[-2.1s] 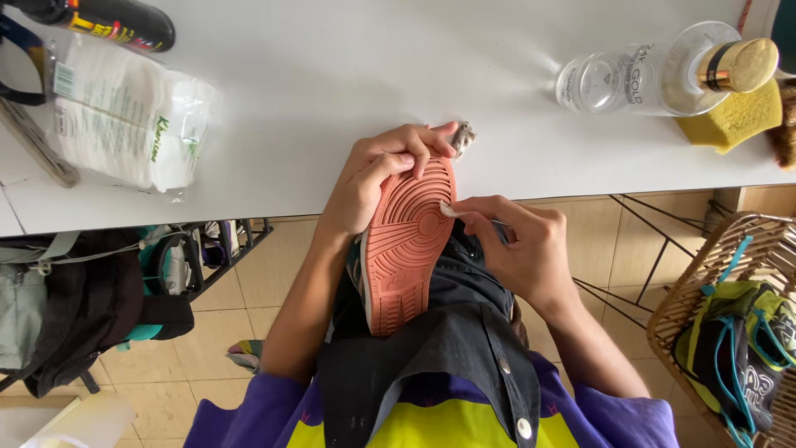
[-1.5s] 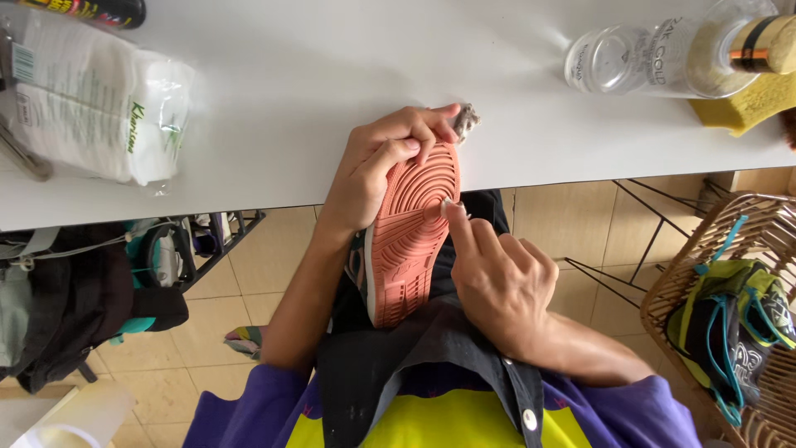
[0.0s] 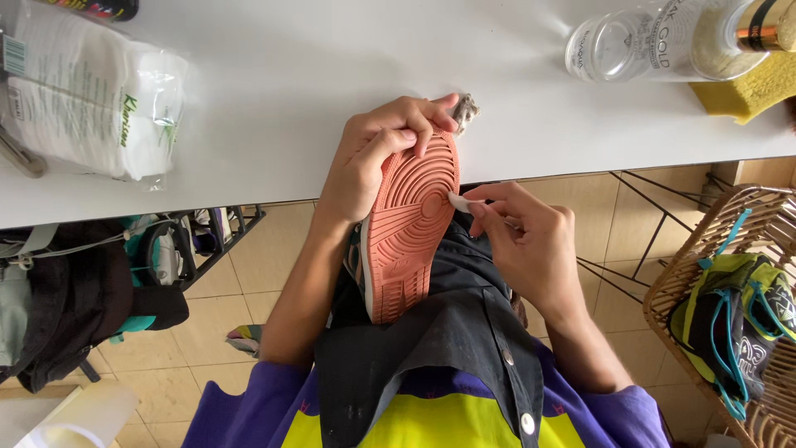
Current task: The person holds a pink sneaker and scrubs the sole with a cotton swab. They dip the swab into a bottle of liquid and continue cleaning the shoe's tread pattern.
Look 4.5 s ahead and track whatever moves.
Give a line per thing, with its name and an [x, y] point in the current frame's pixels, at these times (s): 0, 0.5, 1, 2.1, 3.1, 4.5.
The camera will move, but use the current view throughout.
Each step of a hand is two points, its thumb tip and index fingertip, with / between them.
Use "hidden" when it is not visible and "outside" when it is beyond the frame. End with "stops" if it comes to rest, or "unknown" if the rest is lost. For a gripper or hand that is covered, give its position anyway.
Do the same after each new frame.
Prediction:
small white cotton wad: [458, 202] [449, 200] [456, 202] [450, 198] [423, 191] [468, 199]
left hand: [416, 131]/[419, 163] [420, 132]/[425, 163] [418, 135]/[421, 164] [416, 135]/[422, 164] [399, 131]/[417, 160] [407, 133]/[427, 158]
right hand: [474, 203]/[467, 195] [481, 206]/[461, 199] [471, 205]/[464, 202] [461, 201]/[452, 187] [468, 187]/[431, 189] [482, 202]/[475, 194]

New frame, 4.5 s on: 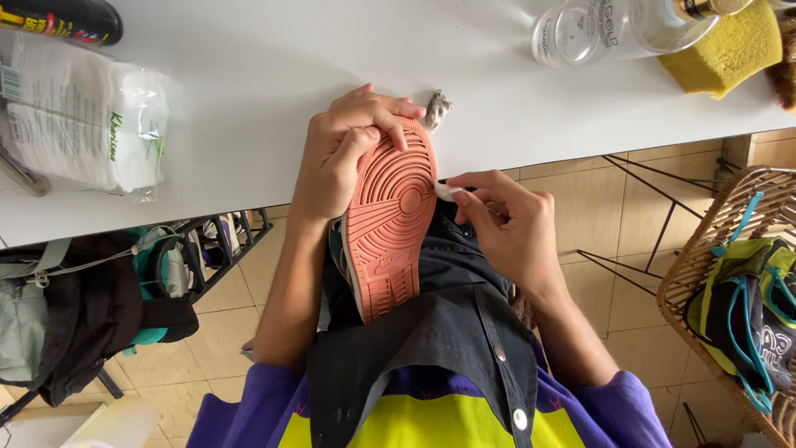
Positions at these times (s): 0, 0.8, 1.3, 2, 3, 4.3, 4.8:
small white cotton wad: [445, 192] [458, 188] [445, 199] [445, 204] [434, 210] [431, 188] [400, 182]
left hand: [376, 130]/[398, 153] [402, 150]/[422, 133] [452, 218]/[421, 205] [444, 226]/[414, 203] [433, 214]/[423, 204] [381, 118]/[421, 143] [382, 120]/[418, 147]
right hand: [459, 194]/[452, 186] [468, 186]/[457, 178] [458, 201]/[458, 196] [444, 211]/[450, 196] [452, 204]/[448, 206] [471, 212]/[436, 189] [422, 183]/[411, 188]

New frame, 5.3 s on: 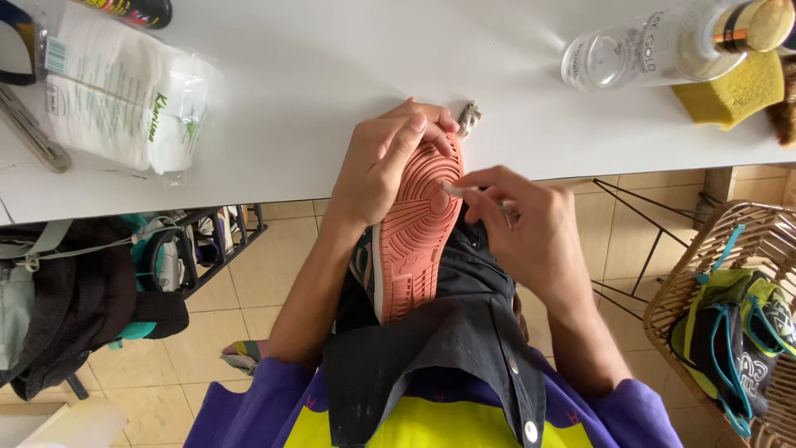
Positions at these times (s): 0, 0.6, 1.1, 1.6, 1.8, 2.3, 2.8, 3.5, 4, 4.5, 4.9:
small white cotton wad: [451, 189] [423, 196] [446, 191] [419, 199] [423, 193] [457, 162] [430, 168] [444, 177] [463, 190] [468, 182] [463, 188]
left hand: [424, 116]/[454, 154] [423, 114]/[445, 158] [416, 113]/[447, 158] [417, 111]/[441, 159] [414, 110]/[444, 158] [415, 108]/[447, 156] [414, 104]/[446, 152] [412, 112]/[446, 156] [415, 116]/[447, 159] [416, 111]/[445, 158] [419, 104]/[448, 155]
right hand: [464, 192]/[453, 188] [463, 222]/[436, 215] [462, 194]/[452, 191] [450, 216]/[432, 210] [464, 201]/[440, 197] [485, 157]/[476, 170] [463, 162]/[448, 175] [474, 167]/[458, 183] [505, 214]/[474, 196] [484, 182]/[476, 178] [495, 198]/[475, 198]

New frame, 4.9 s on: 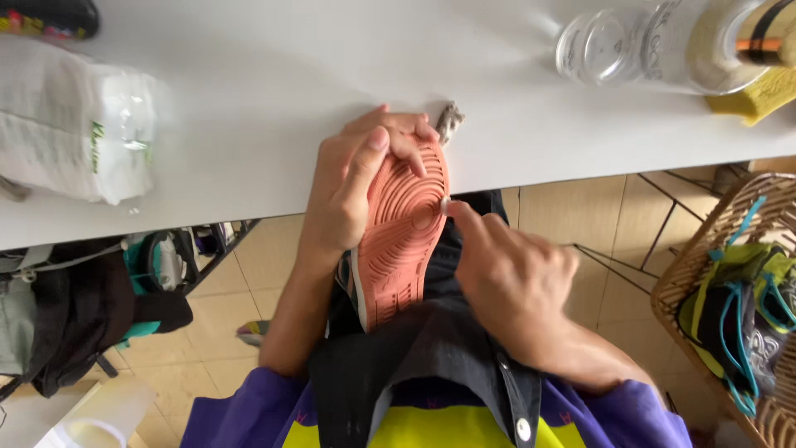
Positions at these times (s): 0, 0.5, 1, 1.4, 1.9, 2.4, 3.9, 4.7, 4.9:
small white cotton wad: [445, 205] [465, 216] [472, 239] [462, 239] [468, 248] [466, 246] [420, 217] [410, 193] [411, 196]
left hand: [382, 130]/[424, 176] [467, 266]/[463, 201] [474, 265]/[465, 245] [466, 252]/[456, 241] [464, 259]/[451, 238] [452, 278]/[451, 254] [362, 195]/[437, 154] [371, 147]/[425, 163] [398, 153]/[433, 157]
right hand: [480, 218]/[459, 215] [477, 217]/[472, 209] [482, 235]/[480, 231] [467, 236]/[468, 226] [465, 252]/[477, 251] [469, 255]/[464, 264] [458, 215]/[439, 226] [427, 197]/[430, 203] [431, 206]/[430, 204]

